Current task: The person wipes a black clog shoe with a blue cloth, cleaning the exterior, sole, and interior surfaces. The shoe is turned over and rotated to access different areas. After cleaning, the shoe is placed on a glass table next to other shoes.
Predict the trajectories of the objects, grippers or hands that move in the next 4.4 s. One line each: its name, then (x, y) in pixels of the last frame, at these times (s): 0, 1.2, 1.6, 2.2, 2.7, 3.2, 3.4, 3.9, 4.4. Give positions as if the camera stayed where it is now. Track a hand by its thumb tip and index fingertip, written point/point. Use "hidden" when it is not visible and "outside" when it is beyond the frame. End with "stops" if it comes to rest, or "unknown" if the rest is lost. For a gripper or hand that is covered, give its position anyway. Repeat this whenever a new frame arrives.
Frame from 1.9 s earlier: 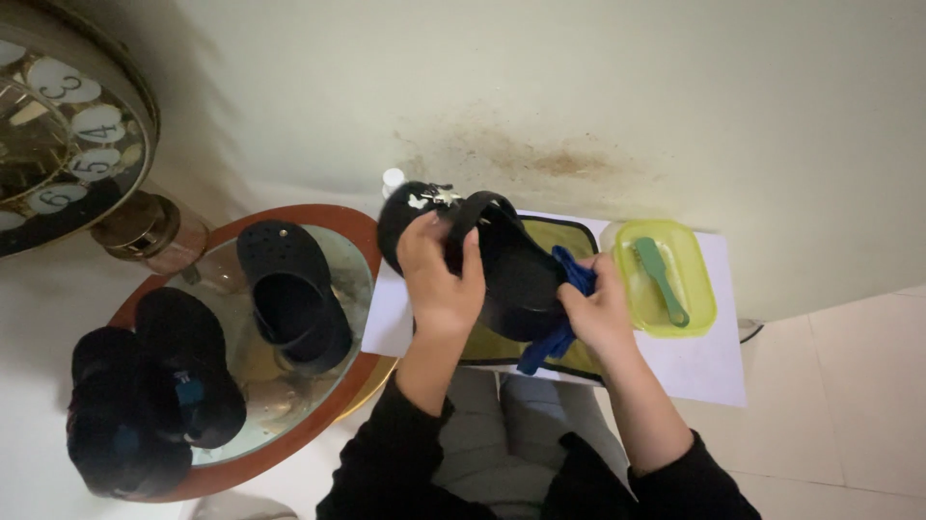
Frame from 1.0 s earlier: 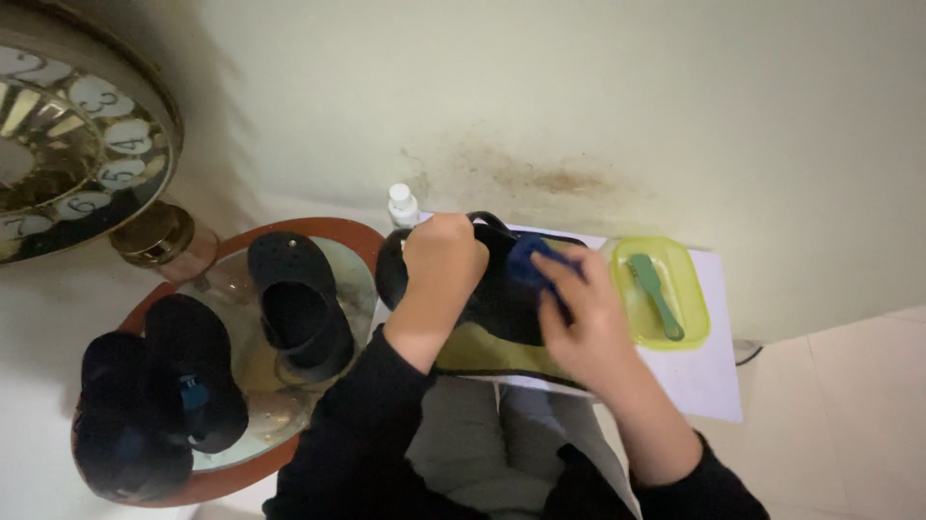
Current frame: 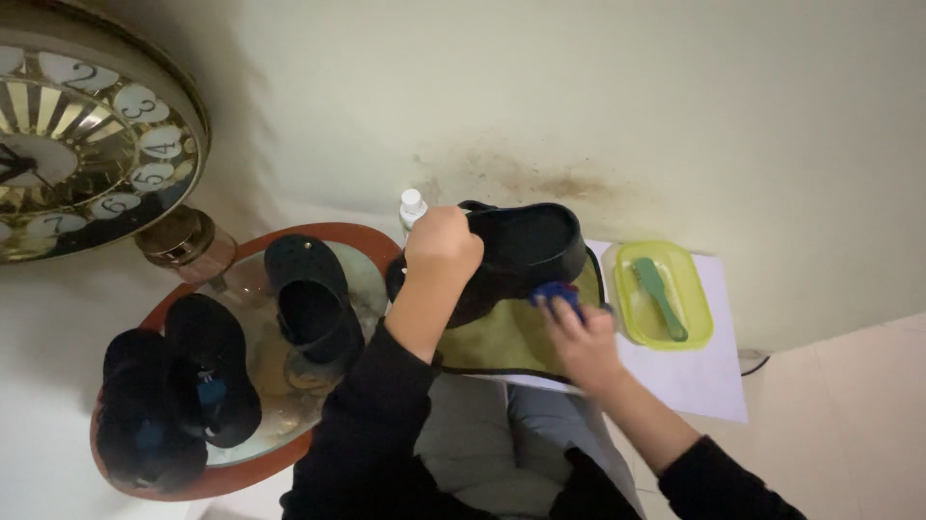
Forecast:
black clog with star and butterfly charms: (492, 260) (493, 266) (489, 258) (512, 280) (505, 304) (510, 312) (510, 310) (498, 293) (485, 284)
blue and red cloth: (557, 299) (531, 302) (614, 296) (608, 258) (594, 323) (598, 356) (597, 357) (614, 293) (588, 254)
left hand: (460, 240)/(457, 248) (463, 243)/(463, 248) (457, 239)/(452, 245) (498, 290)/(509, 293) (499, 294)/(502, 312) (490, 291)/(493, 267) (476, 292)/(477, 241) (495, 309)/(476, 309) (457, 254)/(443, 266)
right hand: (556, 329)/(544, 315) (519, 331)/(513, 326) (634, 278)/(650, 272) (608, 248)/(618, 206) (573, 295)/(570, 279) (582, 308)/(584, 301) (585, 308)/(586, 303) (624, 266)/(620, 267) (591, 228)/(589, 207)

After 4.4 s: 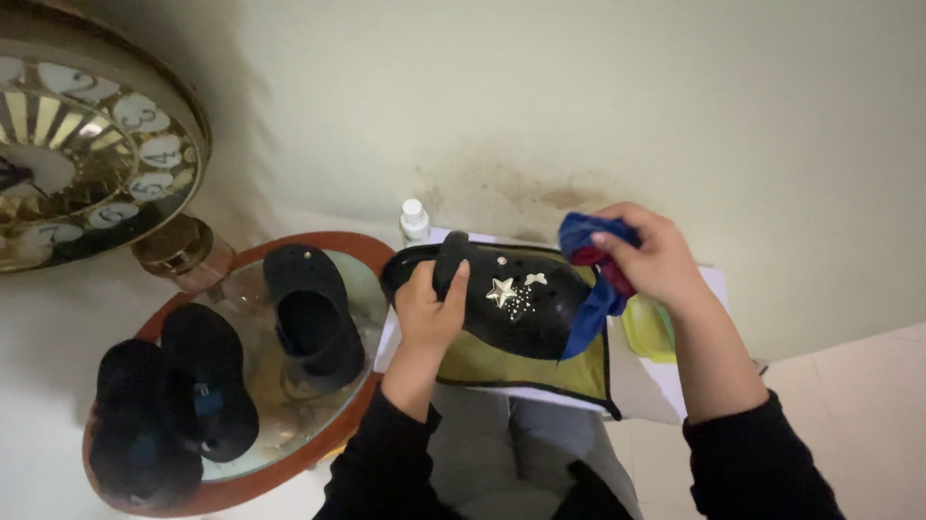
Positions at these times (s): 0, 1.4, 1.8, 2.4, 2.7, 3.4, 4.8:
black clog with star and butterfly charms: (492, 298) (504, 316) (494, 312) (495, 309) (502, 316) (488, 287) (511, 274)
blue and red cloth: (596, 267) (546, 284) (527, 293) (535, 296) (544, 266) (588, 318) (603, 235)
left hand: (463, 267)/(449, 279) (514, 290)/(494, 288) (524, 313)/(503, 303) (527, 318)/(508, 296) (530, 320)/(513, 301) (460, 248)/(438, 257) (488, 272)/(475, 271)
right hand: (599, 241)/(598, 220) (555, 279)/(537, 292) (540, 303)/(509, 305) (553, 298)/(533, 304) (561, 262)/(531, 256) (577, 323)/(600, 284) (614, 258)/(588, 235)

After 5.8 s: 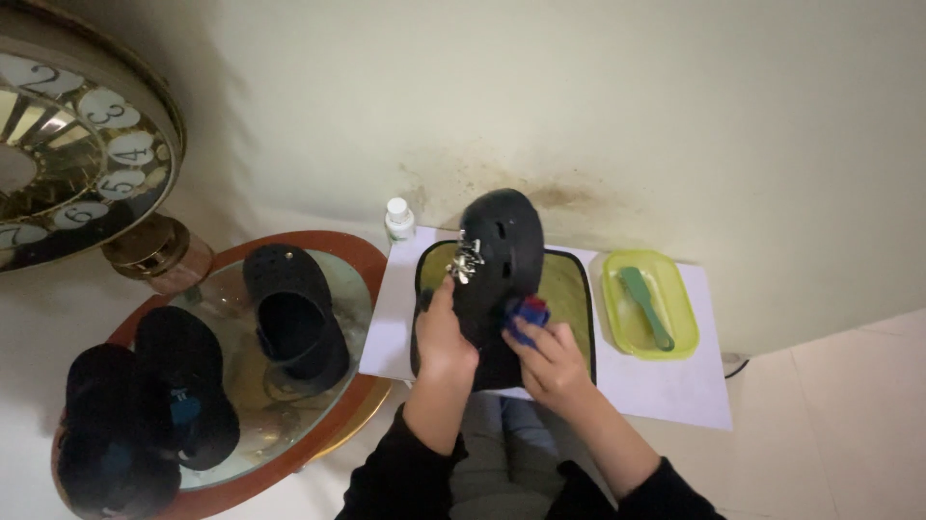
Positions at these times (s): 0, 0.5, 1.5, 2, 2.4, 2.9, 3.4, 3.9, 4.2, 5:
black clog with star and butterfly charms: (492, 282) (486, 279) (461, 272) (456, 262) (455, 261) (465, 262) (452, 260) (425, 268) (458, 335) (488, 372)
blue and red cloth: (527, 318) (525, 257) (533, 331) (510, 329) (505, 304) (513, 325) (552, 288) (595, 339) (608, 304) (531, 408)
left hand: (456, 257)/(443, 288) (445, 259)/(453, 275) (419, 267)/(435, 270) (412, 271)/(433, 259) (413, 274)/(433, 254) (425, 281)/(440, 260) (405, 277)/(420, 253) (383, 270)/(403, 250) (421, 281)/(424, 281) (469, 345)/(433, 350)
right hand: (529, 346)/(506, 336) (527, 303)/(506, 276) (542, 351)/(522, 350) (514, 365)/(486, 345) (524, 333)/(491, 325) (528, 360)/(499, 351) (571, 323)/(536, 308) (617, 333)/(600, 311) (625, 313)/(623, 274) (581, 436)/(535, 439)

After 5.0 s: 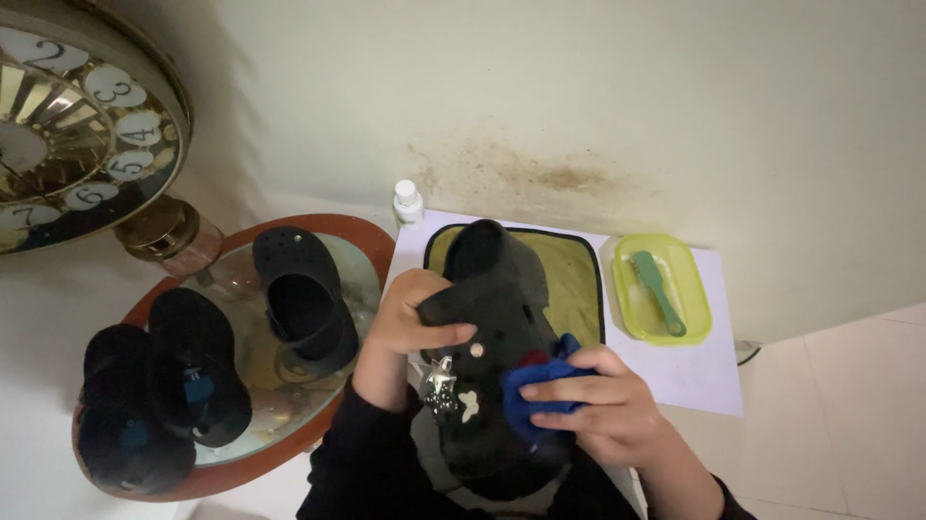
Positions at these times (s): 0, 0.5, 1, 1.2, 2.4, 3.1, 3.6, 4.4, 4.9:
black clog with star and butterfly charms: (495, 354) (509, 360) (502, 348) (510, 357) (471, 353) (464, 364) (467, 374) (458, 358) (455, 311)
blue and red cloth: (538, 390) (556, 287) (576, 360) (584, 293) (573, 317) (592, 267) (562, 299) (562, 328) (619, 363)
left hand: (476, 326)/(440, 331) (487, 316)/(447, 322) (475, 313)/(447, 313) (492, 318)/(455, 313) (448, 299)/(429, 300) (451, 309)/(427, 308) (456, 333)/(427, 324) (431, 292)/(438, 279) (432, 246)/(438, 232)
right hand: (589, 418)/(542, 420) (582, 299)/(548, 298) (582, 383)/(562, 379) (597, 312)/(571, 303) (606, 346)/(562, 332) (609, 291)/(571, 272) (578, 316)/(534, 314) (595, 334)/(553, 312) (644, 356)/(634, 333)

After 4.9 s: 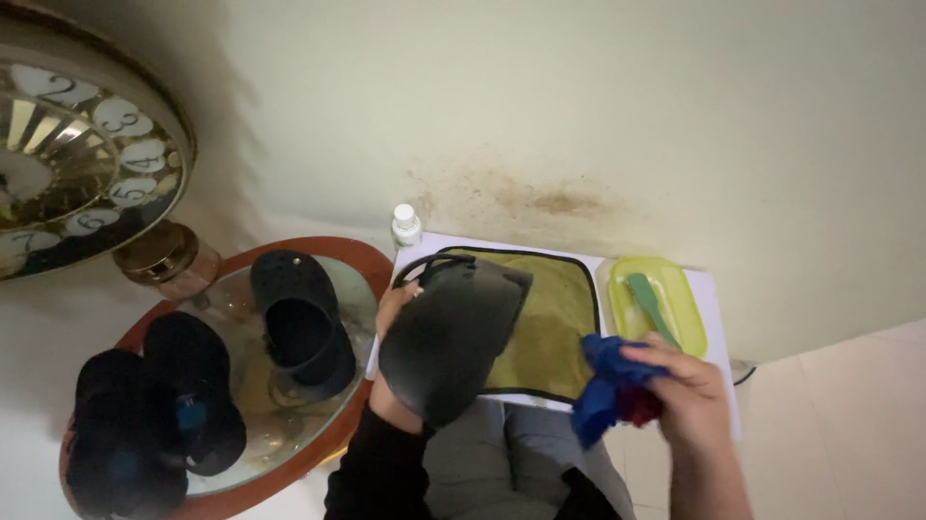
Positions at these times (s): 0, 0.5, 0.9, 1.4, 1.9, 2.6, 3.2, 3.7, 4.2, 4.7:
black clog with star and butterfly charms: (451, 335) (437, 274) (445, 279) (492, 293) (499, 281) (502, 313) (503, 298) (540, 278) (535, 285) (509, 286)
blue and red cloth: (615, 387) (756, 391) (697, 388) (708, 398) stops
left hand: (429, 272)/(434, 257) (430, 251)/(444, 241) (432, 293)/(451, 278) (444, 291)/(456, 278) (538, 332)/(534, 314) (516, 332)/(542, 277) (531, 313)/(515, 306) (475, 341)/(478, 320) (530, 398)/(514, 377) (484, 330)/(469, 350)
right hand: (639, 380)/(629, 357) (792, 394)/(799, 349) (702, 383)/(726, 355) (542, 408)/(594, 337) (535, 370)/(546, 341) (538, 381)/(553, 345) (543, 376)/(556, 348) (563, 359)/(574, 337) (558, 372)/(568, 349) (572, 396)/(573, 354)

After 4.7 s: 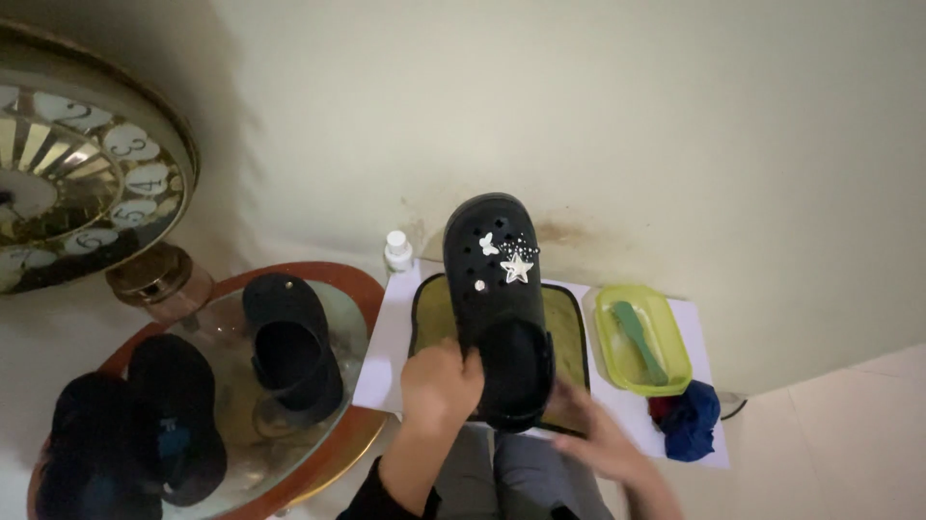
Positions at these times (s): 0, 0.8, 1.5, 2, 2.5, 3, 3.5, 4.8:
black clog with star and butterfly charms: (499, 308) (514, 307) (505, 311) (498, 300) (481, 284) (498, 287) (491, 298) (505, 295)
blue and red cloth: (686, 420) (760, 401) (527, 333) (547, 328) (597, 351) (550, 342) (606, 362) (679, 420)
left hand: (473, 350)/(459, 370) (481, 346)/(463, 320) (476, 344)/(473, 321) (473, 334)/(461, 314) (458, 322)/(442, 303) (476, 326)/(464, 310) (463, 333)/(451, 316) (476, 335)/(473, 320)
right hand: (560, 419)/(562, 377) (767, 394)/(781, 394) (533, 351)/(522, 322) (575, 350)/(543, 316) (609, 350)/(608, 316) (535, 330)/(550, 321) (609, 323)/(618, 320) (531, 383)/(528, 352)

